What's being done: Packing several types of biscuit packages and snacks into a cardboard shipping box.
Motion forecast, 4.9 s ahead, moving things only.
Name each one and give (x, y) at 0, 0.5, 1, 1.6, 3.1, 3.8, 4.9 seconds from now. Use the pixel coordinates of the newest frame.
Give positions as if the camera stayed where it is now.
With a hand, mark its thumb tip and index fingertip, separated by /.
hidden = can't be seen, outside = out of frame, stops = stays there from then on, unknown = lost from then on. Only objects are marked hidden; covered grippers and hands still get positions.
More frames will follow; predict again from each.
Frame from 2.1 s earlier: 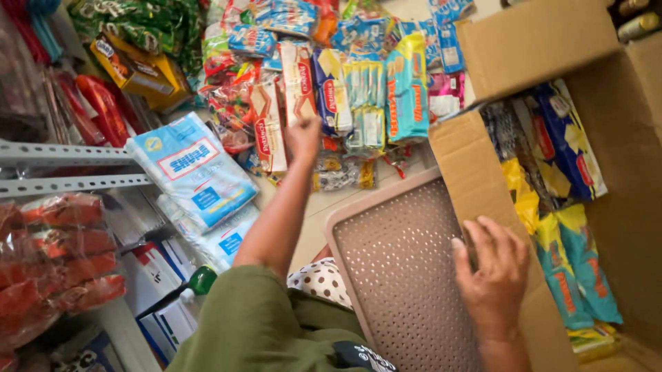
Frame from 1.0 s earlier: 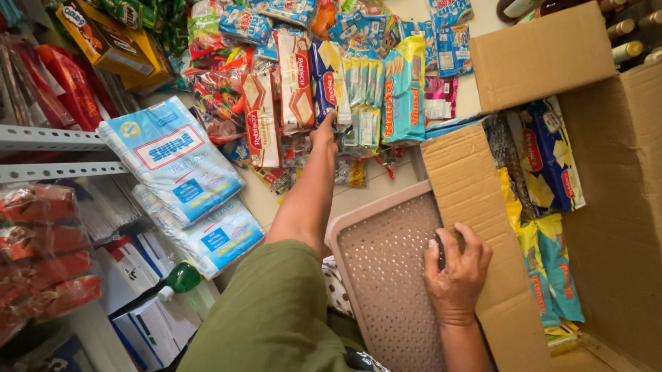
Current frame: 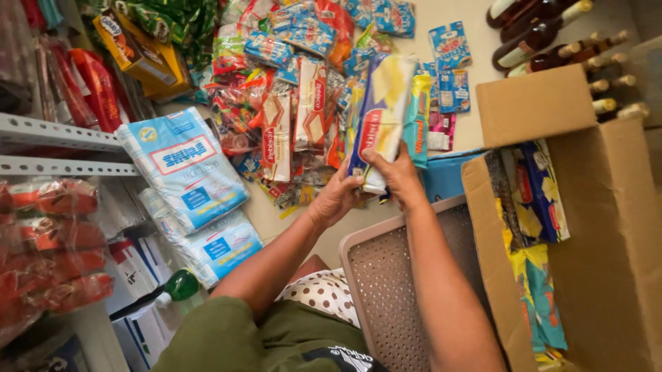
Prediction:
blue and white Rebisco biscuit pack: (380, 122) (471, 137) (566, 266) outside (536, 217) (525, 212) (525, 209)
left hand: (358, 176)/(363, 154) (442, 124)/(444, 82) (599, 298)/(622, 243) outside (536, 171)/(549, 163) (512, 170)/(508, 163) (513, 159)/(515, 153)
right hand: (367, 152)/(385, 136) (455, 203)/(460, 163) (649, 371)/outside outside (539, 260)/(573, 251) (548, 263)/(546, 257) (545, 259)/(569, 246)

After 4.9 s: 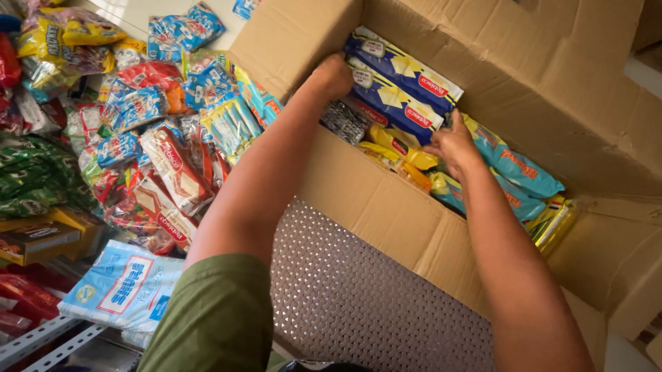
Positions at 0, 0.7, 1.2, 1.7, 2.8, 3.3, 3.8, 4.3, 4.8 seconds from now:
blue and white Rebisco biscuit pack: (393, 101) (374, 112) stops
red and white Rebisco biscuit pack: (174, 167) (174, 167) (158, 177) (159, 175) (207, 133) (124, 181) (248, 124) (409, 148) (430, 165)
cardboard box flap with blue printed side: (409, 225) (409, 225) (409, 225) (409, 225) (409, 225) (427, 206) (443, 280) (414, 254) (414, 254)
left hand: (343, 69)/(344, 61) (137, 142)/(142, 126) (178, 215)/(136, 221) (185, 209)/(139, 218) (162, 244)/(158, 209) (89, 256)/(93, 219) (210, 226)/(239, 169) (413, 203)/(426, 170) (411, 187)/(426, 163)
right hand: (432, 137)/(447, 105) (418, 131)/(413, 118) (172, 238)/(157, 227) (184, 247)/(180, 229) (161, 211)/(168, 169) (381, 169)/(391, 137) (377, 297)/(376, 271) (477, 246)/(494, 213) (460, 252)/(501, 230)

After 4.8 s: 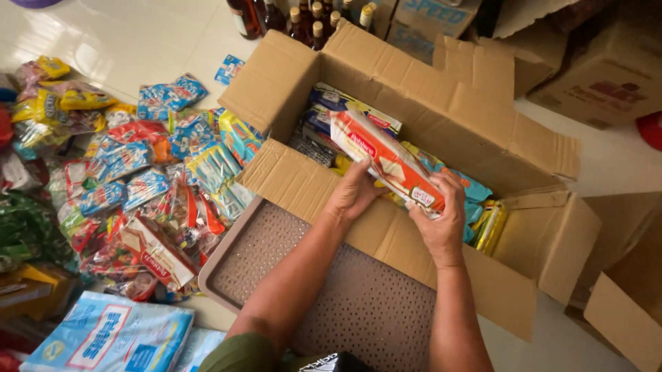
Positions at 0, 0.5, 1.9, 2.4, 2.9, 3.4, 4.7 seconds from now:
blue and white Rebisco biscuit pack: (321, 117) (321, 117) (321, 117) (321, 117) (321, 117) (321, 117) (367, 156)
red and white Rebisco biscuit pack: (388, 162) (385, 167) (344, 164) (343, 167) (343, 168) (347, 172) (352, 178)
left hand: (368, 159)/(379, 148) (368, 161)/(382, 148) (314, 148)/(308, 145) (308, 142)/(305, 139) (311, 140)/(309, 139) (319, 156)/(321, 155) (352, 154)/(356, 136)
right hand: (412, 205)/(434, 177) (409, 207)/(433, 171) (369, 176)/(379, 165) (365, 173)/(381, 167) (361, 183)/(375, 176) (378, 172)/(394, 150) (385, 155)/(406, 143)

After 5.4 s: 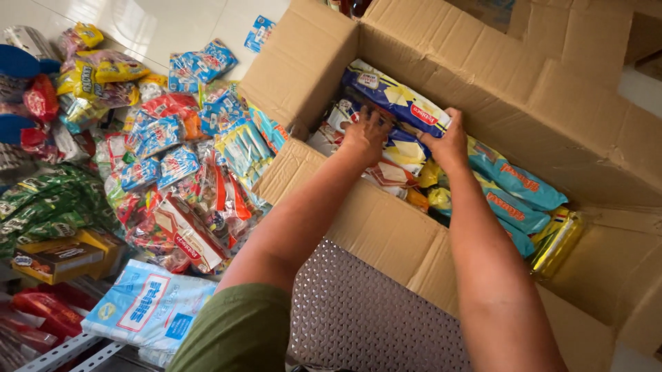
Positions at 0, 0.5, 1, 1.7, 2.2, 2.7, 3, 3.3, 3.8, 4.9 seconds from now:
blue and white Rebisco biscuit pack: (398, 145) (395, 145) (369, 119) stops
blue and white Rebisco biscuit pack: (398, 100) (398, 106) (393, 96) (394, 87) stops
red and white Rebisco biscuit pack: (189, 234) (189, 234) (189, 234) (189, 234) (189, 234) (167, 217) (173, 222) (175, 221) (157, 217) (484, 214)
cardboard box flap with blue printed side: (414, 248) (414, 248) (414, 248) (397, 247) (360, 228) (347, 217) (341, 216) (338, 216) (343, 216) (426, 256)
left hand: (378, 146)/(390, 120) (375, 148)/(388, 125) (367, 125)/(367, 90) (355, 180)/(344, 145) (327, 171)/(319, 137) (177, 228)/(148, 241) (199, 236)/(156, 257) (200, 238)/(158, 256) (142, 243)/(154, 229) (412, 269)/(491, 228)
right hand: (421, 132)/(447, 110) (445, 113)/(449, 114) (435, 122)/(443, 114) (420, 162)/(426, 146) (359, 219)/(364, 185) (346, 211)/(354, 182) (340, 209)/(348, 180) (338, 211)/(346, 182) (344, 213)/(352, 184) (587, 268)/(564, 212)

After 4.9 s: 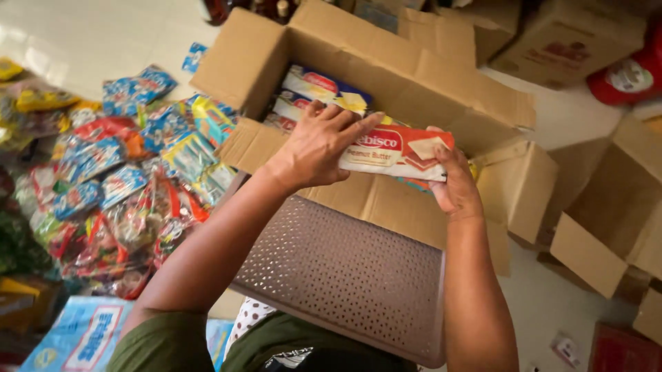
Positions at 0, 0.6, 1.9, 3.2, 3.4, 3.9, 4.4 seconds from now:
red and white Rebisco biscuit pack: (393, 151) (418, 151) (403, 149) (407, 139) (404, 136) stops
left hand: (345, 172)/(379, 113) (355, 109)/(364, 132) (354, 148)/(367, 108) (379, 135)/(371, 127) (371, 126)/(369, 109) (365, 134)/(370, 116) (361, 135)/(370, 115)
right hand: (449, 149)/(435, 129) (475, 170)/(477, 143) (444, 176)/(453, 133) (442, 146)/(434, 151) (430, 145)/(425, 152) (427, 148)/(429, 148) (429, 148)/(433, 148)

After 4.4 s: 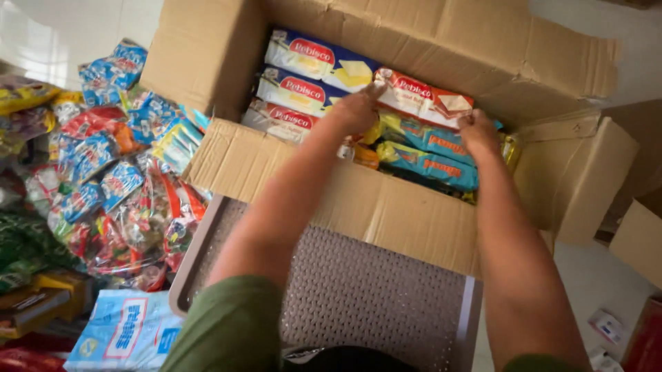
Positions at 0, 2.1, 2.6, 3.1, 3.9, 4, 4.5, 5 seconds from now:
red and white Rebisco biscuit pack: (424, 100) (337, 223) hidden hidden hidden hidden hidden hidden
brown perforated plastic tray: (331, 289) (281, 304) (169, 264) (150, 263) (78, 248) (71, 248) (83, 227) (68, 232)
left hand: (370, 113)/(380, 85) (172, 286)/(170, 264) (150, 270)/(151, 237) (120, 315)/(122, 293) (175, 292)/(176, 300) (174, 280)/(178, 291) (190, 244)/(203, 241) (196, 315)/(194, 310)

